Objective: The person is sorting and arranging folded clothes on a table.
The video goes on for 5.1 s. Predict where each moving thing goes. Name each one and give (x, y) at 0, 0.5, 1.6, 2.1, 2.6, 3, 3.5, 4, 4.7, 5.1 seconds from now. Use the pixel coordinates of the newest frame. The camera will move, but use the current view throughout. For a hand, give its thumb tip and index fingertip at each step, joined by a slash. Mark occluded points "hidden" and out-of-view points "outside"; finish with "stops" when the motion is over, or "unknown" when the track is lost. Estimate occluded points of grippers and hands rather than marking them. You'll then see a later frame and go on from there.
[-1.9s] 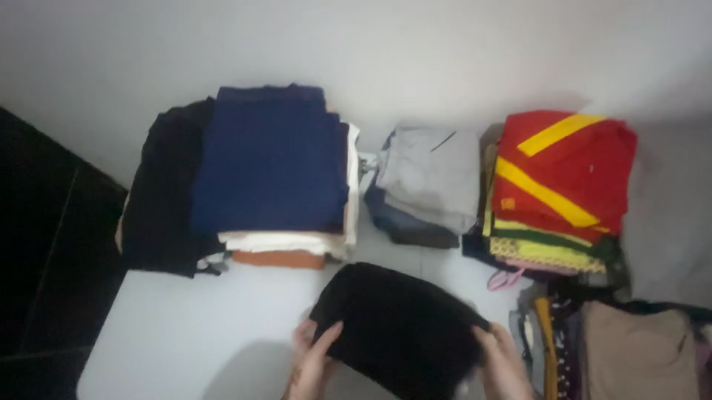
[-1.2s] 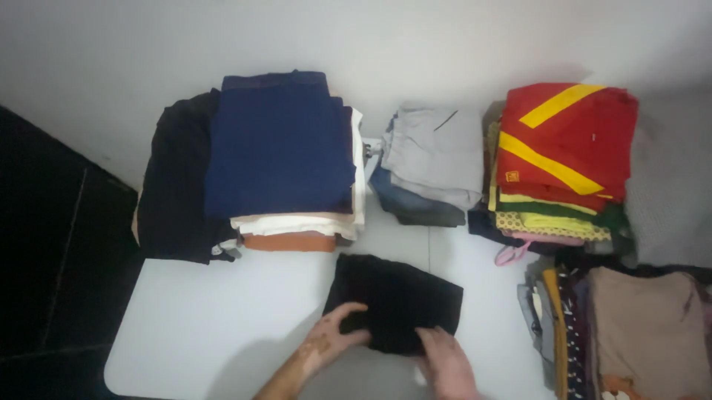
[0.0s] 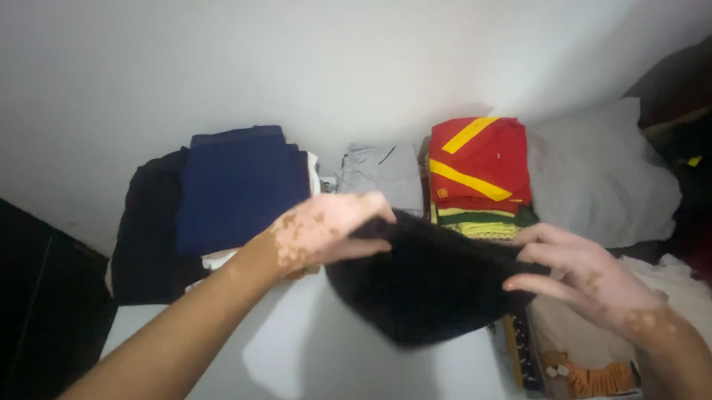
black folded shorts: (428, 278) (422, 260) (399, 320) (245, 339) (217, 336) (182, 348) stops
light gray folded shorts: (382, 176) (382, 176) (382, 176) (382, 176) (382, 176) (388, 170) (402, 229) (375, 324) (207, 348) (212, 342)
left hand: (382, 251)/(387, 224) (370, 241)/(353, 210) (361, 320)/(343, 317) (197, 339)/(185, 333) (261, 348)/(228, 318) (347, 316)/(312, 280) (335, 278)/(380, 282) (348, 321)/(348, 314) (230, 378)/(229, 386) (246, 334)/(221, 313)
right hand: (518, 295)/(517, 278) (511, 287)/(519, 275) (427, 328)/(446, 322) (282, 338)/(295, 317) (413, 228)/(421, 222) (425, 189)/(446, 196) (456, 243)/(452, 238) (415, 348)/(423, 328) (244, 319)/(235, 301) (275, 345)/(261, 317)

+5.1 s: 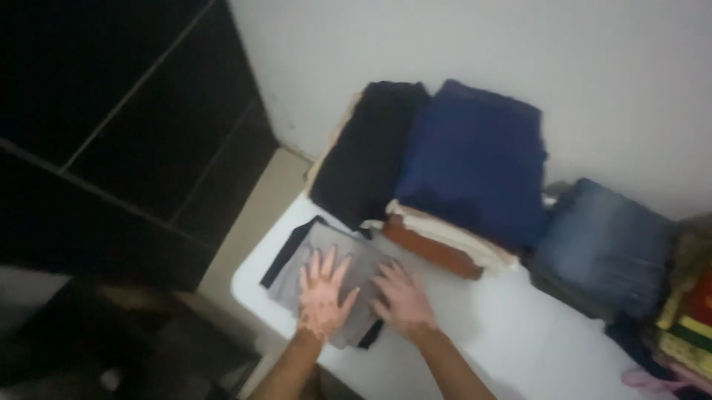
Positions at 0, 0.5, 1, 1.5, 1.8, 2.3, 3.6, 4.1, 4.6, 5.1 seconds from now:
blue denim shorts: (606, 247) (580, 246) (613, 242) (474, 274) (343, 282) (335, 283) (315, 227) stops
dark gray drawstring shorts: (573, 296) (573, 296) (573, 296) (573, 296) (573, 296) (573, 296) (641, 246) (364, 264) (335, 279) (314, 283)
left hand: (357, 291)/(345, 258) (360, 289)/(347, 253) (393, 298)/(375, 262) (358, 247)/(408, 256) (300, 269)/(302, 246) (313, 268)/(295, 239) (414, 311)/(386, 263) (243, 245)/(298, 230) (322, 266)/(296, 228) (358, 288)/(347, 245)
right hand: (373, 315)/(371, 280) (598, 295)/(587, 294) (628, 260)/(626, 250) (548, 283)/(521, 276) (392, 273)/(382, 275) (331, 289)/(345, 253) (647, 254)/(642, 252) (429, 264)/(418, 240) (401, 289)/(398, 291) (580, 263)/(556, 256)

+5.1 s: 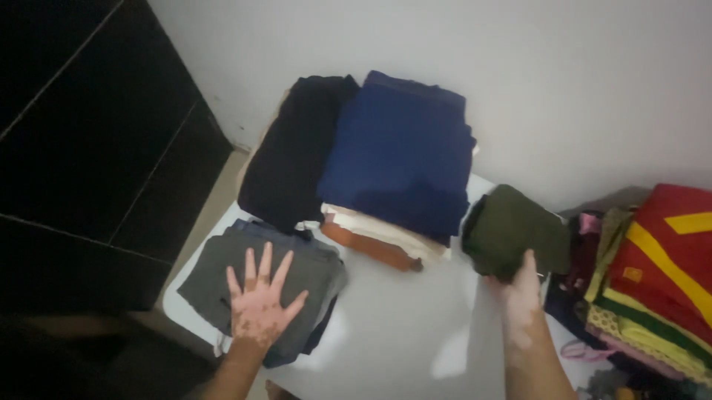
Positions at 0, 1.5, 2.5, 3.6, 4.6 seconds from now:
olive green pants: (516, 233) (430, 375) outside (448, 372) outside
left hand: (305, 293)/(290, 250) (338, 356)/(312, 336) (374, 303)/(388, 268) (391, 289)/(401, 303) outside/(458, 365)
right hand: (529, 248)/(508, 243) (460, 347)/(501, 332) outside (540, 399)/(544, 390) outside/(549, 397)

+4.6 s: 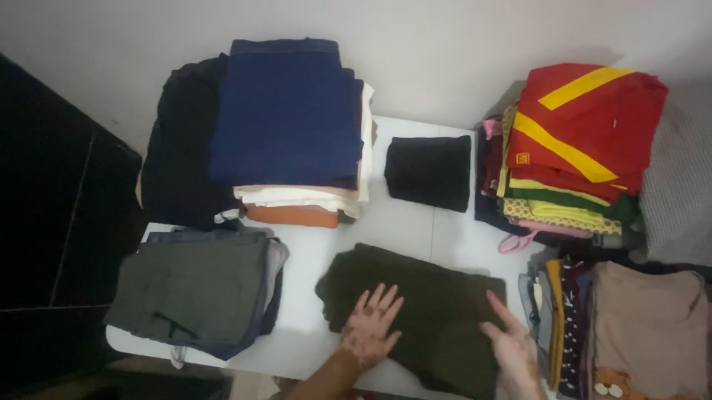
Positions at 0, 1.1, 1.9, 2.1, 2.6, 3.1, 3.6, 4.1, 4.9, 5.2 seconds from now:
olive green pants: (414, 317) (364, 296) (217, 270) (224, 272) (227, 288) stops
small black folded garment: (428, 171) (428, 171) (428, 171) (428, 171) (425, 169) (434, 195) (119, 252) (140, 303) (216, 287) (216, 287)
tan tiger-print shirt: (651, 331) (651, 331) (651, 331) (651, 331) (651, 331) (651, 331) (651, 331) (651, 331) (651, 331) (676, 347)
left hand: (400, 333)/(401, 295) (347, 282)/(322, 291) (190, 266)/(177, 241) (202, 270)/(185, 239) (220, 279)/(174, 241) (224, 276)/(185, 246) outside (197, 281)/(176, 249) (511, 372)/(508, 345) (547, 396)/(553, 398)
right hand: (482, 324)/(490, 294) (374, 295)/(376, 269) (204, 287)/(196, 244) (216, 292)/(217, 247) (443, 193)/(459, 180) (455, 186)/(459, 184) (203, 254)/(219, 237) (190, 307)/(207, 256) outside/(632, 398) (652, 395)/(646, 385)

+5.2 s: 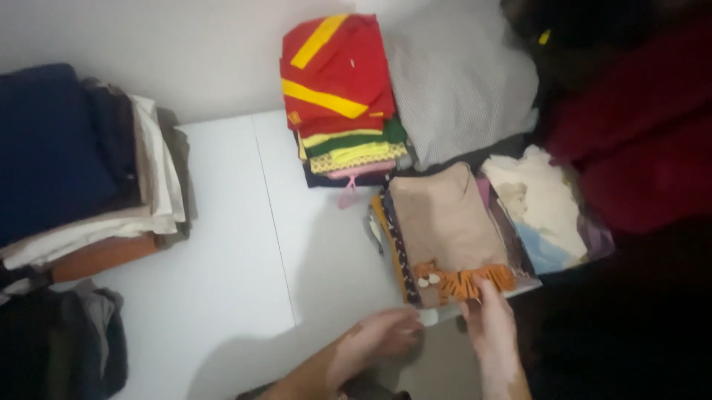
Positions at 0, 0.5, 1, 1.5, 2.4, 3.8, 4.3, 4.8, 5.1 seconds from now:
tan tiger-print shirt: (447, 233) (297, 315) (267, 315) (262, 318) (264, 307) (259, 283) (231, 293) stops
purple cabin-print shirt: hidden (434, 238) (434, 238) (434, 238) (434, 238) (459, 239) (458, 231) (318, 242) (317, 258)
left hand: (405, 320)/(418, 320) (278, 271)/(338, 273) (209, 321)/(191, 302) (206, 294)/(209, 282) (222, 266)/(228, 257) (309, 332)/(306, 282) (314, 350)/(303, 305) (309, 236)/(321, 236) (309, 268)/(295, 256)
right hand: (482, 280)/(478, 275) (353, 313)/(349, 287) (305, 304)/(314, 281) (309, 279)/(305, 266) (319, 277)/(316, 273) (490, 283)/(488, 283) (489, 264)/(488, 267) (358, 293)/(353, 300) (370, 289)/(388, 277)

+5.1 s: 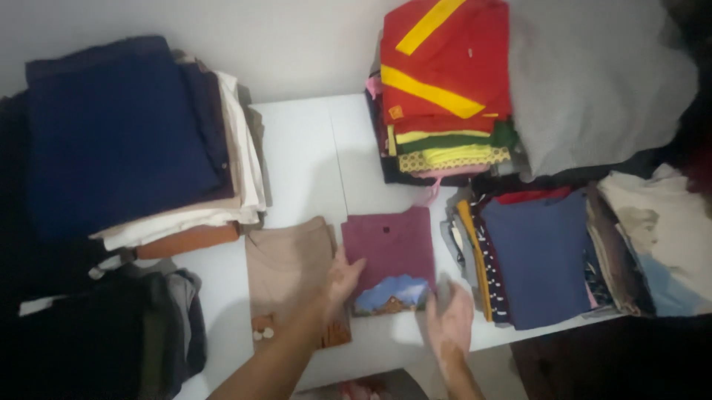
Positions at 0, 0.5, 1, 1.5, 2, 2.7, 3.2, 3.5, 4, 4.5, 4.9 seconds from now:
tan tiger-print shirt: (294, 280) (294, 280) (293, 289) (288, 310) (289, 307) (334, 303) (308, 310) (315, 310) (357, 305) (326, 307) (282, 305)
purple cabin-print shirt: (389, 262) (403, 284) (405, 294) stops
left hand: (363, 259)/(348, 243) (336, 261)/(333, 253) (293, 285)/(268, 274) (291, 271)/(296, 244) (262, 261)/(292, 236) (205, 292)/(249, 278) (237, 301)/(267, 290) (260, 305)/(278, 293) (341, 281)/(332, 253) (311, 300)/(292, 281) (285, 310)/(268, 277)
right hand: (431, 296)/(451, 286) (436, 310)/(449, 298) (301, 267)/(311, 253) (301, 303)/(294, 282) (332, 268)/(318, 263) (445, 263)/(433, 262) (335, 290)/(351, 265) (357, 299)/(352, 282) (385, 295)/(386, 281) (358, 302)/(366, 288) (313, 287)/(329, 278)

